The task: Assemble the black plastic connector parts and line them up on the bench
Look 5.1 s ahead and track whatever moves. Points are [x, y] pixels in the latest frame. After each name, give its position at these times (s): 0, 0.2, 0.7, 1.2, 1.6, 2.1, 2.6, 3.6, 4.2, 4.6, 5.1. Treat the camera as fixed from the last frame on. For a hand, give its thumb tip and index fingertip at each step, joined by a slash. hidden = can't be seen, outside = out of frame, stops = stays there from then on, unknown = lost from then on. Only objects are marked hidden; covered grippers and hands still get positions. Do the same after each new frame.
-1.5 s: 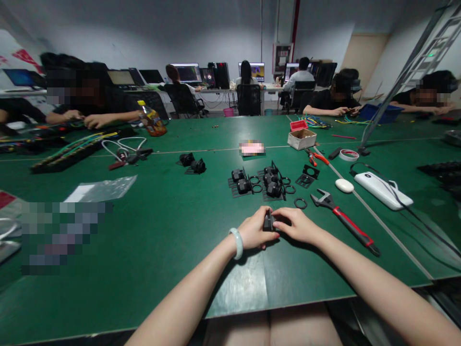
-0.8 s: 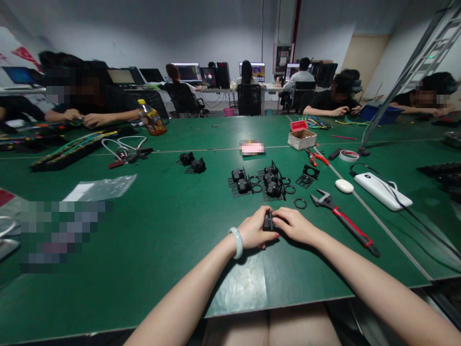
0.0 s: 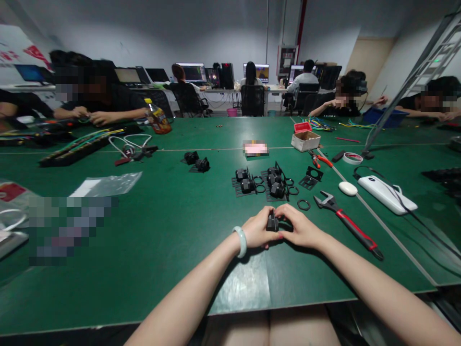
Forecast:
right hand: [282, 233]/[276, 221] [281, 231]/[275, 220] [280, 230]/[276, 219] [279, 229]/[274, 217] [279, 227]/[274, 217] [278, 223]/[275, 221] [278, 221]/[276, 222] [280, 230]/[276, 219] [280, 229]/[275, 217] [279, 228]/[275, 217] [279, 226]/[275, 218]

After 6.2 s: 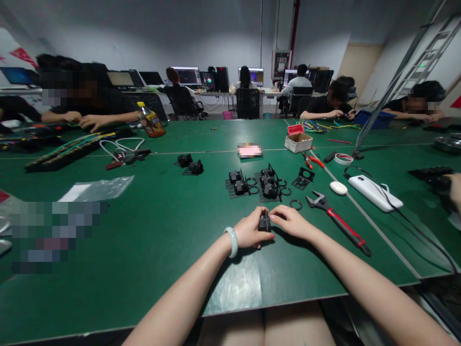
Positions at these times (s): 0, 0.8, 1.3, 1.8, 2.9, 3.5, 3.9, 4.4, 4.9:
right hand: [272, 219]/[269, 219] [271, 231]/[268, 220] [271, 229]/[268, 217] [271, 226]/[268, 218] [273, 230]/[268, 220] [272, 231]/[270, 224] [274, 230]/[270, 222] [272, 228]/[269, 221] [272, 234]/[268, 224]

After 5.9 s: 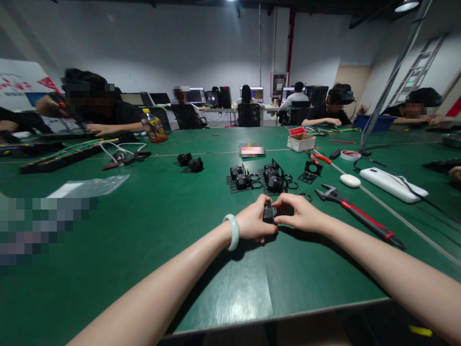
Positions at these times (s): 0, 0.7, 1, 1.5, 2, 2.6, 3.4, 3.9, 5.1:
black plastic connector with bracket and ring nut: [269, 213] [270, 213] [270, 213] [265, 209] [263, 207] [260, 204] [274, 219] [275, 216] [279, 223]
adjustable wrench with red and black handle: [357, 213] [357, 213] [357, 213] [356, 205] [355, 204] [354, 189] [318, 206] [317, 210] [312, 216]
left hand: [278, 230]/[274, 209] [278, 229]/[274, 208] [278, 229]/[274, 208] [275, 224]/[271, 201] [272, 221]/[270, 197] [273, 217]/[267, 194] [284, 240]/[284, 210] [286, 236]/[283, 203] [290, 241]/[284, 206]
right hand: [278, 222]/[276, 212] [277, 221]/[276, 213] [279, 221]/[276, 210] [336, 204]/[335, 193] [337, 203]/[338, 187] [337, 185]/[338, 175] [301, 209]/[302, 205] [299, 211]/[297, 208] [293, 216]/[294, 215]

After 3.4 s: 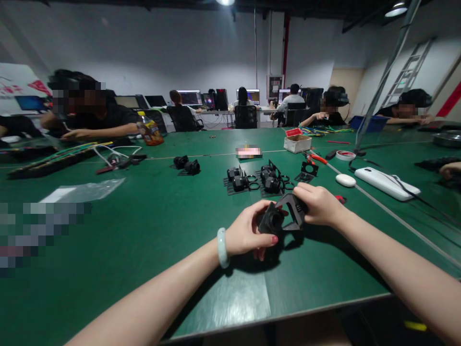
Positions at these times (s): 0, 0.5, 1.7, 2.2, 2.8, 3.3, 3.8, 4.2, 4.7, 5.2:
adjustable wrench with red and black handle: [314, 206] [313, 210] [308, 217] stops
left hand: [281, 241]/[281, 211] [282, 237]/[280, 204] [287, 241]/[281, 207] [286, 239]/[281, 206] [289, 251]/[283, 222] [289, 250]/[280, 204] [292, 251]/[271, 197] [292, 261]/[272, 208] [291, 255]/[274, 210] [291, 248]/[270, 205]
right hand: [297, 209]/[298, 205] [296, 211]/[294, 208] [290, 217]/[291, 216] [289, 216]/[290, 214] [290, 218]/[289, 216] [288, 216]/[288, 216] [288, 215]/[289, 215] [291, 214]/[294, 216] [289, 216]/[291, 217] [288, 215]/[290, 215]

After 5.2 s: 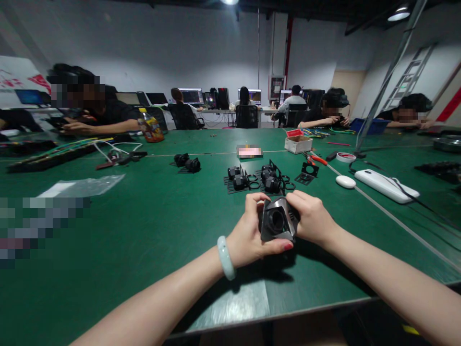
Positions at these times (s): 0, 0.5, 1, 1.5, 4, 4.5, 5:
black plastic connector with bracket and ring nut: [274, 221] [273, 216] [241, 193] [245, 197] [247, 213] [246, 212] [241, 202]
adjustable wrench with red and black handle: [305, 216] [309, 210] [346, 195] [365, 211] hidden hidden hidden
left hand: [291, 247]/[270, 204] [288, 244]/[267, 200] [257, 203]/[242, 181] [259, 208]/[248, 187] [251, 224]/[248, 208] [250, 224]/[246, 209] [249, 211]/[244, 194]
right hand: [288, 215]/[290, 215] [294, 208]/[294, 207] [330, 188]/[329, 183] [334, 194]/[335, 191] unknown

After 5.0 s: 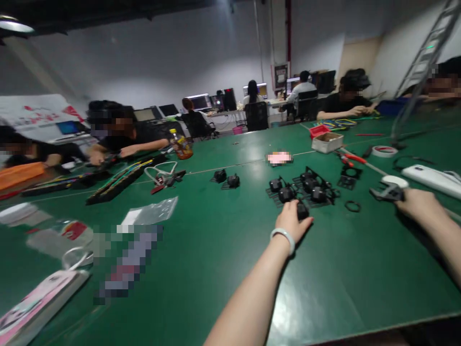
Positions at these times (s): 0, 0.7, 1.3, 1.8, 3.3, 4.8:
black plastic connector with bracket and ring nut: [302, 210] [305, 202] [304, 208] [317, 213] [320, 214] [252, 200]
left hand: [313, 220]/[302, 202] [305, 208]/[303, 195] [308, 215]/[302, 195] [321, 223]/[317, 200] [321, 220]/[317, 217] [260, 203]/[247, 187]

